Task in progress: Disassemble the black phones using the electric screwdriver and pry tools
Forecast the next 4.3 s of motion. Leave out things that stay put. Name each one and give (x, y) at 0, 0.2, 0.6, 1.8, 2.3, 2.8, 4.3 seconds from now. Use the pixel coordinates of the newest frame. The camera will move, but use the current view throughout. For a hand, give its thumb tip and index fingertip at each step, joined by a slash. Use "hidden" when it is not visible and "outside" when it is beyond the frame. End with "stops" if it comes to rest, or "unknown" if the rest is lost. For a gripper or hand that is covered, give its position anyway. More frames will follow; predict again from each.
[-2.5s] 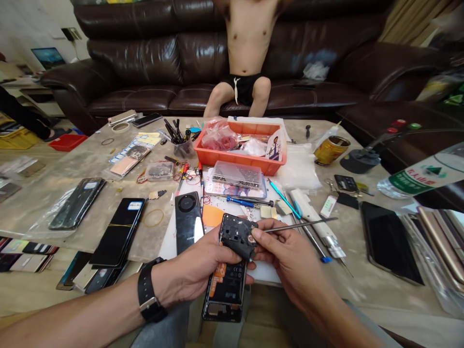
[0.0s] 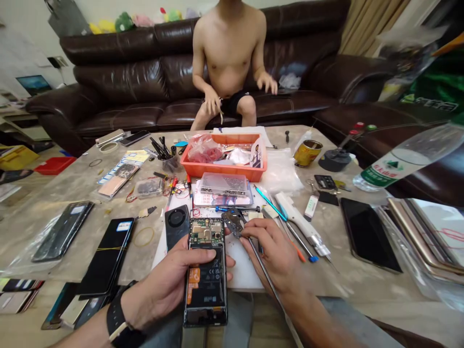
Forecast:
opened black phone with exposed battery: (206, 272) (205, 271) (200, 260) (201, 270) (205, 273) (204, 277) (242, 320)
black motherboard cover: (233, 223) (235, 222) (242, 219) hidden hidden hidden (215, 238)
long metal spudger: (270, 281) (275, 281) (307, 264) (284, 223) (276, 245) (269, 246) hidden
white electric screwdriver: (301, 222) (301, 222) (301, 222) (301, 222) (301, 222) (301, 222) (365, 213)
left hand: (218, 254)/(218, 240) (216, 251)/(218, 238) (208, 241)/(207, 229) (212, 237)/(217, 235) (216, 241)/(222, 240) (221, 251)/(216, 241) (264, 294)/(267, 267)
right hand: (248, 235)/(243, 235) (249, 234)/(245, 233) (252, 222)/(256, 224) (250, 213)/(256, 223) (270, 233)/(281, 242) (296, 219)/(294, 213) outside/(302, 229)

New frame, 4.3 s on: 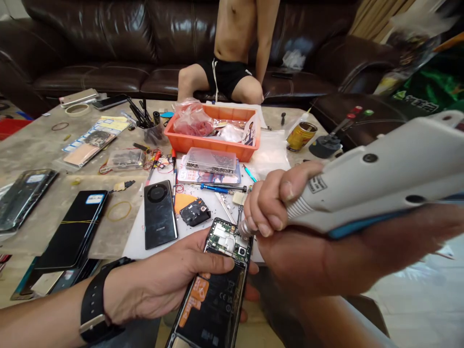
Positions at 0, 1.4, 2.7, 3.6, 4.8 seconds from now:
left hand: (240, 266)/(246, 241) (240, 272)/(249, 254) (238, 279)/(246, 258) (238, 282)/(244, 253) (237, 278)/(243, 251)

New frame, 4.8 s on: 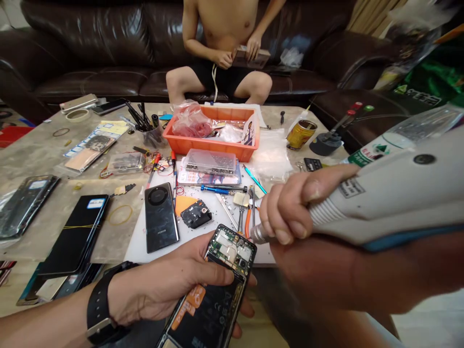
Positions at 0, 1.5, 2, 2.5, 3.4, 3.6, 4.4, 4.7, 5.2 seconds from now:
opened black phone with exposed battery: (211, 295) (184, 226) (200, 196) (182, 219) (195, 245) (195, 247) (198, 252) (196, 252) (197, 255)
long metal spudger: (254, 213) (254, 213) (254, 213) (254, 213) (254, 213) (262, 225) (258, 220) (258, 220) (256, 217)
white electric screwdriver: (384, 198) (290, 198) stops
left hand: (240, 281)/(245, 253) (202, 210)/(204, 184) (189, 206)/(209, 170) (198, 200)/(197, 174) (212, 205)/(219, 210) (215, 206)/(217, 207) (215, 204)/(212, 215) (214, 220)/(214, 213) (216, 235)/(217, 223)

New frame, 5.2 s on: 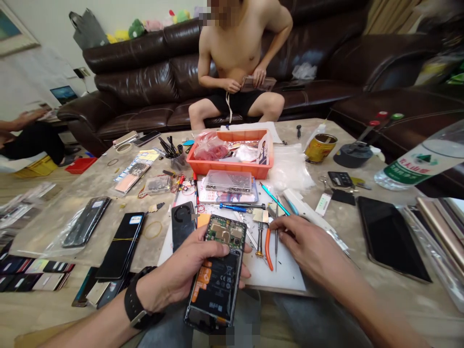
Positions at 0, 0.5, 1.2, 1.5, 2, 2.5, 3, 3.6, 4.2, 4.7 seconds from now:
opened black phone with exposed battery: (218, 273) (227, 306) (221, 308) (222, 302) (218, 303) (220, 303) (224, 306) (225, 298) (201, 319) (206, 310)
long metal spudger: (276, 238) (308, 219) (277, 236) stops
left hand: (235, 253)/(236, 242) (243, 249)/(260, 289) (244, 260)/(254, 298) (241, 254)/(254, 290) (239, 246)/(250, 286) (245, 255)/(247, 283) (248, 261)/(247, 278) (251, 265)/(251, 278) (238, 276)/(246, 273) (228, 281)/(239, 279)
right hand: (283, 230)/(271, 229) (290, 218)/(281, 215) (284, 231)/(268, 226) (272, 234)/(266, 233) (261, 241)/(257, 237) (290, 220)/(281, 216) (273, 222)/(270, 211) (232, 208)/(232, 210) (197, 209)/(196, 209) (197, 201)/(199, 199)

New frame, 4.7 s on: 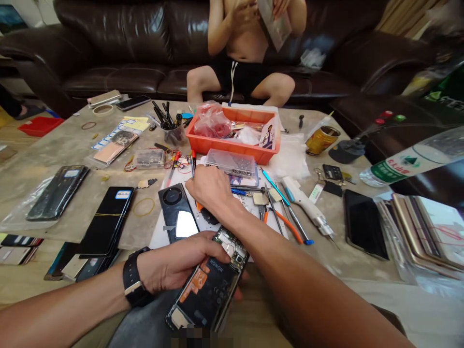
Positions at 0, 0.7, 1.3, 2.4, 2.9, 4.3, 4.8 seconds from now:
opened black phone with exposed battery: (209, 285) (224, 273) (242, 271) (241, 275) (242, 273) (241, 272) (237, 271)
blue-handled flat pry tool: hidden (270, 183) (289, 220) (283, 219) (278, 222) (283, 219) (291, 223)
left hand: (232, 259)/(240, 257) (230, 221)/(254, 255) (254, 264)/(264, 234) (253, 272)/(263, 241) (255, 270)/(261, 241) (256, 264)/(261, 240) (250, 239)/(255, 231)
right hand: (196, 180)/(197, 178) (266, 180)/(264, 175) (267, 221)/(265, 225) (264, 220)/(263, 229) (262, 221)/(264, 232) (265, 221)/(263, 230) (270, 225)/(266, 231)

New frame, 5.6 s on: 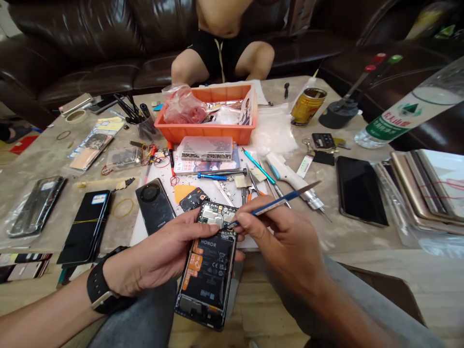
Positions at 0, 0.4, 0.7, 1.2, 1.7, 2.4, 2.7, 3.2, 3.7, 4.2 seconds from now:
opened black phone with exposed battery: (207, 265) (209, 264) (206, 262) (207, 261) (208, 257) (206, 254) (205, 252) (204, 252) (205, 254) (204, 257)
blue-handled flat pry tool: (270, 206) (266, 198) (258, 202) (257, 206) (255, 207) (255, 205) (265, 198) (267, 197) (263, 198) (269, 196)
left hand: (223, 229)/(231, 219) (223, 228)/(234, 213) (223, 229)/(231, 218) (225, 231)/(232, 219) (223, 226)/(228, 216) (221, 221)/(226, 212) (220, 219)/(225, 206) (219, 219)/(224, 207) stops
right hand: (241, 211)/(240, 219) (244, 201)/(244, 209) (238, 198)/(244, 211) (240, 202)/(245, 216) (240, 198)/(248, 215) (242, 197)/(244, 210) (248, 194)/(248, 204) (250, 192)/(249, 203) (247, 194)/(249, 207) (251, 192)/(250, 205)

